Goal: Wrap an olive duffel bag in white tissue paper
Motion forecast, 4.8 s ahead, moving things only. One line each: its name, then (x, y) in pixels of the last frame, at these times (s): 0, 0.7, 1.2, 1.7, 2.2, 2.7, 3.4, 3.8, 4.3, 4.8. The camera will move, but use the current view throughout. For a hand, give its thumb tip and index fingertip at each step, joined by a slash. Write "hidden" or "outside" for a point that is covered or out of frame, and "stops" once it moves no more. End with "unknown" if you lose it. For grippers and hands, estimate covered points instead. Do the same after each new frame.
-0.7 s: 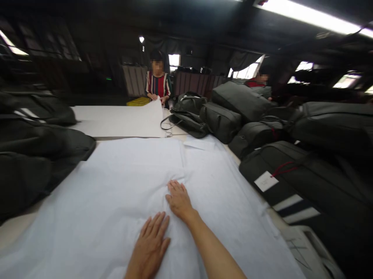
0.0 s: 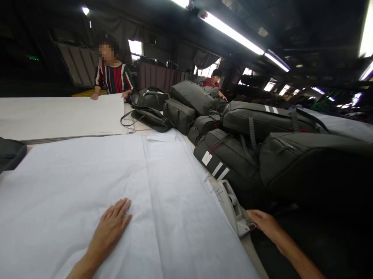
white tissue paper sheet: (114, 198) (114, 198) (114, 198) (114, 198) (114, 198) (114, 198) (114, 198) (114, 198) (114, 219) (119, 208)
piece of clear tape: hidden (252, 229) (197, 198) (159, 178) (133, 164) (136, 164) stops
piece of clear tape: hidden hidden hidden hidden hidden hidden hidden (247, 220) (205, 219) (151, 217)
left hand: (128, 217)/(130, 202) (129, 216)/(130, 202) (127, 217)/(129, 204) (132, 218)/(131, 203) (135, 219)/(131, 204) (135, 219)/(132, 203) (129, 216)/(131, 205) (129, 215)/(130, 206) (129, 217)/(131, 208) (131, 219)/(128, 215)
right hand: (250, 215)/(249, 218) (259, 228)/(261, 235) (245, 230)/(250, 238) (148, 181)/(153, 185) (134, 165)/(139, 164) (137, 162)/(144, 161) (254, 218)/(252, 216) (247, 219)/(247, 219) unknown

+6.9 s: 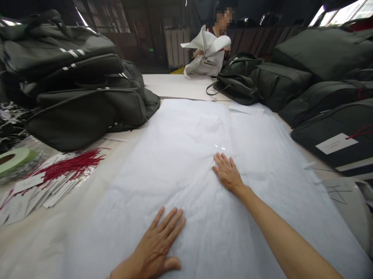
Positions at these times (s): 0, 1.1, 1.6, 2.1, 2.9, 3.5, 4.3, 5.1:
white tissue paper sheet: (198, 174) (199, 245) (219, 278) stops
left hand: (181, 270)/(186, 222) (192, 270)/(189, 268) outside/(208, 243) outside/(207, 244) outside/(209, 249) outside/(213, 256) unknown
right hand: (215, 167)/(215, 156) (213, 258)/(215, 236) (224, 273)/(227, 249) outside/(231, 256) (214, 224)/(216, 203) (210, 243)/(211, 219) unknown

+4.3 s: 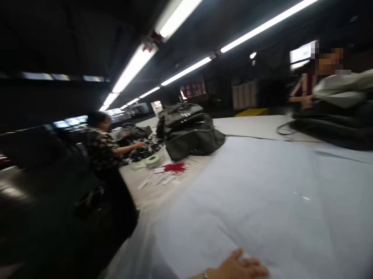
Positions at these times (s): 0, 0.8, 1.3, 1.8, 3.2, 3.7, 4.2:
white tissue paper sheet: (268, 213) (268, 213) (268, 213) (268, 213) (254, 187) (255, 191) (249, 223)

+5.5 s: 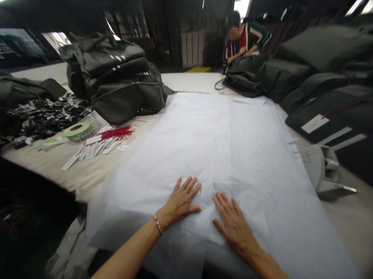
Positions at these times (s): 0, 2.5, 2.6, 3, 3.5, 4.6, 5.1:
white tissue paper sheet: (207, 167) (203, 158) (203, 158) (203, 158) (203, 158) (203, 158) (195, 160)
piece of clear tape: hidden hidden (271, 185) (207, 179) (207, 181) hidden hidden
left hand: (200, 207)/(200, 183) (201, 210)/(203, 187) (201, 209)/(203, 186) (202, 209)/(203, 186) (202, 209)/(198, 180) (202, 208)/(199, 180) (193, 164)/(193, 151)

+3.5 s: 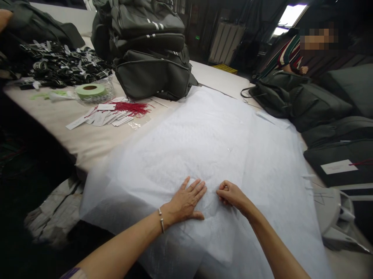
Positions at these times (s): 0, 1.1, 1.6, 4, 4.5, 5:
white tissue paper sheet: (216, 167) (216, 167) (207, 166) (207, 172) (207, 172) (225, 177)
piece of clear tape: hidden hidden hidden (355, 240) (354, 253) outside
left hand: (205, 219)/(207, 188) (205, 219)/(208, 188) (203, 170)/(206, 156) unknown
right hand: (217, 192)/(221, 190) (226, 194)/(231, 184) (213, 182)/(219, 171) (352, 233)/(356, 237) (358, 248)/(363, 254) outside

